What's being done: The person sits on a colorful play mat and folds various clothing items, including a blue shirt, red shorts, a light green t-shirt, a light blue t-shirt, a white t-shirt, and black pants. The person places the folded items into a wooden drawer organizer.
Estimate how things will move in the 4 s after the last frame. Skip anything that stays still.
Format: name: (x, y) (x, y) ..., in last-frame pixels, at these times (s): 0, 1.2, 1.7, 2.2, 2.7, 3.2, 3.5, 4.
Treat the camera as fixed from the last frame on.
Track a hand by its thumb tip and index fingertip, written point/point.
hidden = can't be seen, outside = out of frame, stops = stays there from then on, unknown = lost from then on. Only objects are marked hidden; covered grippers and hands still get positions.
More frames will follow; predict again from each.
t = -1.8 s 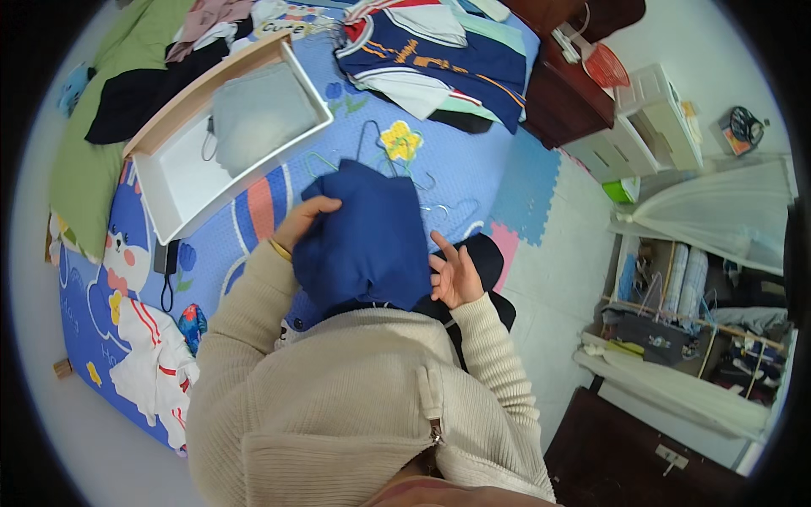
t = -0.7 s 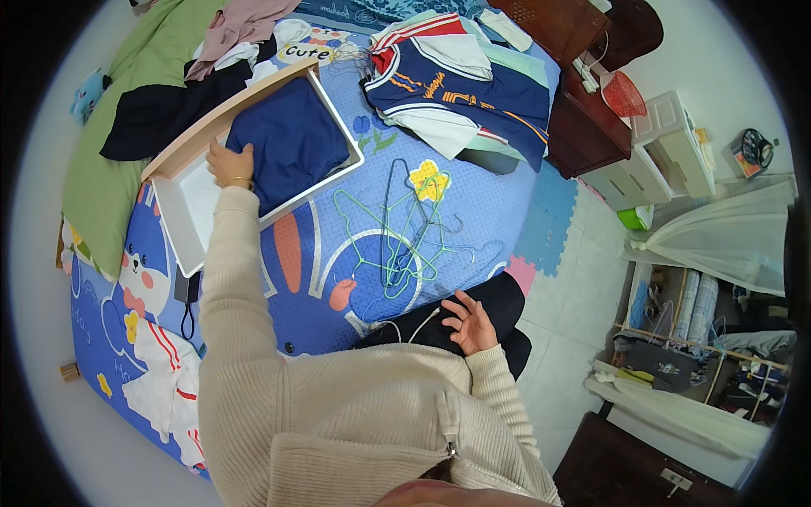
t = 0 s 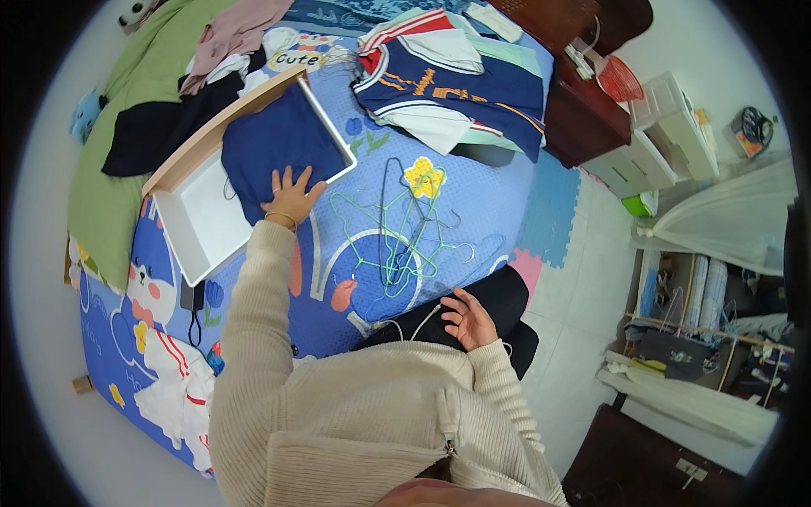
navy basketball jersey with white sleeves: (449, 91) (499, 256) (485, 289) (475, 278) (473, 283) (505, 215) (531, 245) (542, 347)
light blue wire hanger: hidden (534, 322) (572, 391) (584, 378) (455, 262) hidden hidden hidden
left hand: (325, 185)/(310, 174) (447, 356)/(464, 353) (421, 331)/(439, 327) (434, 357)/(443, 353) (439, 335)/(441, 331) (597, 212)/(602, 204) (743, 200)/(718, 188) (550, 417)/(555, 393)
right hand: (473, 298)/(456, 291) (562, 299)/(550, 286) (593, 381)/(578, 392) (600, 361)/(588, 368) (502, 347)/(508, 318) (562, 334)/(578, 325) (689, 331)/(695, 340) (588, 395)/(602, 396)

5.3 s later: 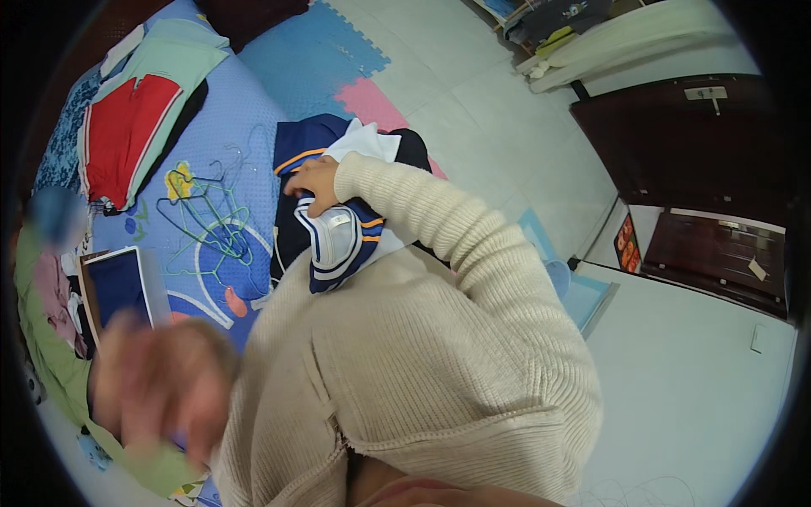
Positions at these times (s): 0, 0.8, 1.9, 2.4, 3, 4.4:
navy basketball jersey with white sleeves: (345, 203) (325, 74) (269, 93) (268, 120) (240, 51) (447, 19)
left hand: (188, 443)/(148, 418) (192, 28)/(205, 9) unknown
right hand: (313, 213)/(294, 196) outside (495, 3)/outside outside unknown

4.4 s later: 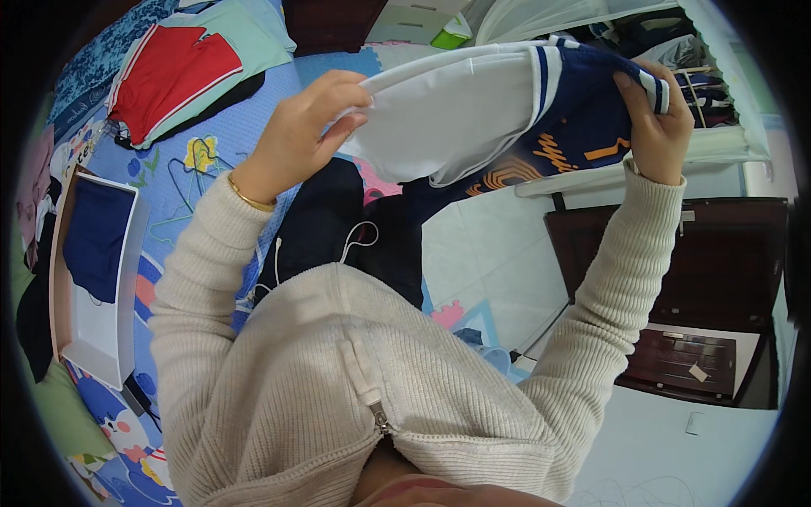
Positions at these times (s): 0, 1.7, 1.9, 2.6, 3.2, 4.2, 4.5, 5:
navy basketball jersey with white sleeves: (526, 139) (391, 54) (309, 204) (299, 198) (293, 207) (297, 204) (299, 202) (287, 174)
left hand: (358, 123)/(372, 84) (75, 163)/(80, 138) (230, 298)/(237, 285) (246, 309)/(245, 301) (239, 278)/(239, 270) (303, 276)/(323, 248) (314, 283)/(336, 263) (261, 199)/(281, 196)
right hand: (618, 74)/(619, 66) (531, 60)/(539, 43) (398, 256)/(390, 248) (265, 321)/(266, 301) (261, 301)/(260, 299) (363, 262)/(370, 238) (375, 251)/(372, 228) (363, 162)/(351, 171)

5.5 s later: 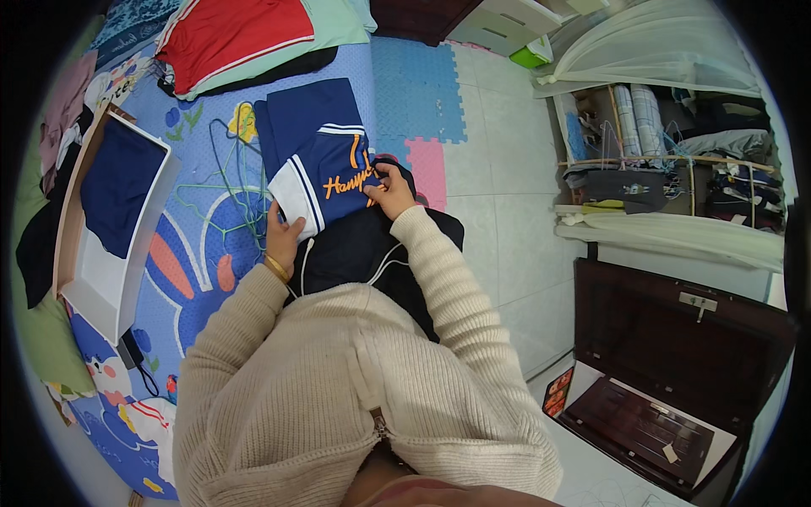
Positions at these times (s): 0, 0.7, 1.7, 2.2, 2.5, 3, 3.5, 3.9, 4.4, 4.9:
navy basketball jersey with white sleeves: (321, 158) (354, 230) (356, 233) (350, 207) (352, 217) (356, 222) (363, 218) (361, 219) (154, 150) (130, 181)
left hand: (302, 221)/(280, 198) (315, 312)/(326, 285) (308, 266)/(325, 251) (316, 209)/(319, 200) (317, 222)/(314, 223) (322, 221)/(317, 209) (326, 222)/(329, 208) (326, 202)/(340, 199) (122, 181)/(113, 165) (112, 211)/(105, 208)
right hand: (368, 189)/(378, 169) (399, 309)/(389, 279) (392, 268)/(384, 257) (384, 215)/(385, 197) (385, 232)/(386, 220) (388, 240)/(389, 235) (397, 235)/(395, 224) (399, 219)/(396, 193) (218, 125)/(215, 99) (300, 170)/(298, 168)

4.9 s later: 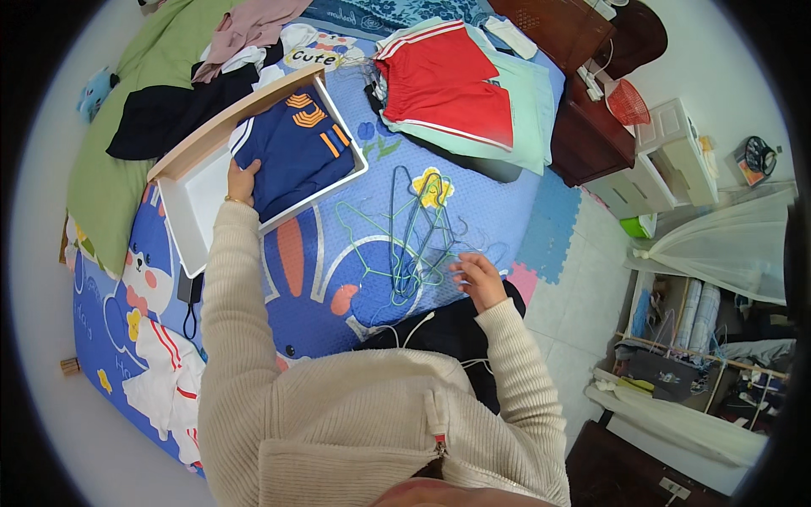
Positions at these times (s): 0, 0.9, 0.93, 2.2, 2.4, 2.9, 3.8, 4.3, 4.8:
red shorts with white stripes: (441, 86) (441, 86) (441, 86) (496, 315) (487, 324) (486, 341) (476, 324) (484, 327) (551, 273)
blue wire hanger: hidden hidden hidden (509, 365) (496, 381) (514, 419) (523, 342) (438, 255) (438, 255)
left hand: (258, 160)/(250, 150) (324, 163)/(306, 130) (325, 165)/(307, 133) (457, 374)/(472, 365) (452, 379)/(466, 378) (446, 365)/(467, 361) (459, 389)/(480, 374) (468, 382)/(475, 371) (625, 291)/(630, 281)
right hand: (463, 263)/(458, 258) (463, 294)/(458, 291) (462, 294)/(457, 290) (548, 352)/(538, 349) (532, 373)/(523, 371) (540, 416)/(532, 406) (566, 332)/(557, 308) (485, 391)/(512, 369) (608, 388)/(613, 365)

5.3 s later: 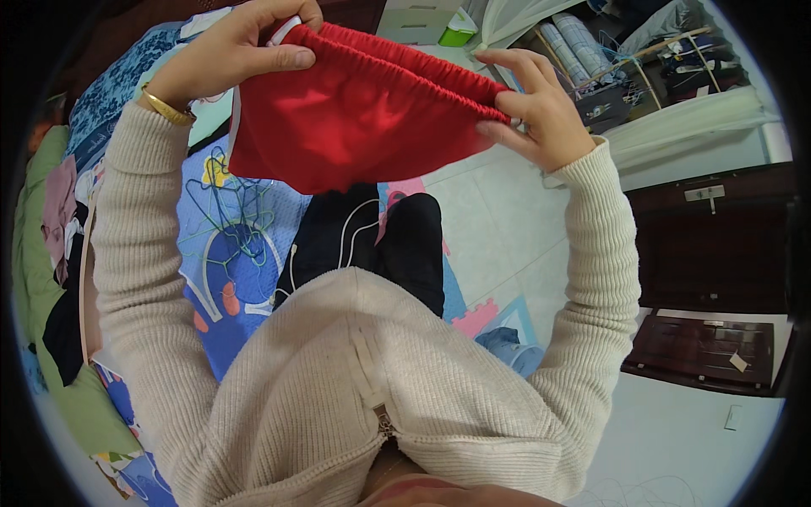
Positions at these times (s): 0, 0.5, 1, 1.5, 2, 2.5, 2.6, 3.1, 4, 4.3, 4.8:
red shorts with white stripes: (361, 112) (395, 145) (387, 113) (390, 103) (350, 230) (352, 196) (350, 204) (346, 209) (117, 231) (135, 244) (132, 239)
left hand: (313, 59)/(305, 43) (401, 49)/(405, 25) (406, 43)/(424, 7) (358, 68)/(365, 54) (309, 280)/(320, 267) (315, 207)/(317, 205) (314, 210)/(314, 208) (335, 242)/(334, 205) (97, 253)/(104, 238) (113, 265)/(116, 268) (137, 220)/(118, 218)
right hand: (481, 127)/(500, 113) (436, 165)/(433, 154) (441, 73)/(434, 48) (441, 57)/(445, 19) (368, 294)/(344, 261) (364, 179)/(379, 155) (365, 193)/(386, 172) (372, 211)/(383, 201) (368, 193)/(366, 193) (367, 192)/(365, 194) (365, 199)/(365, 199)

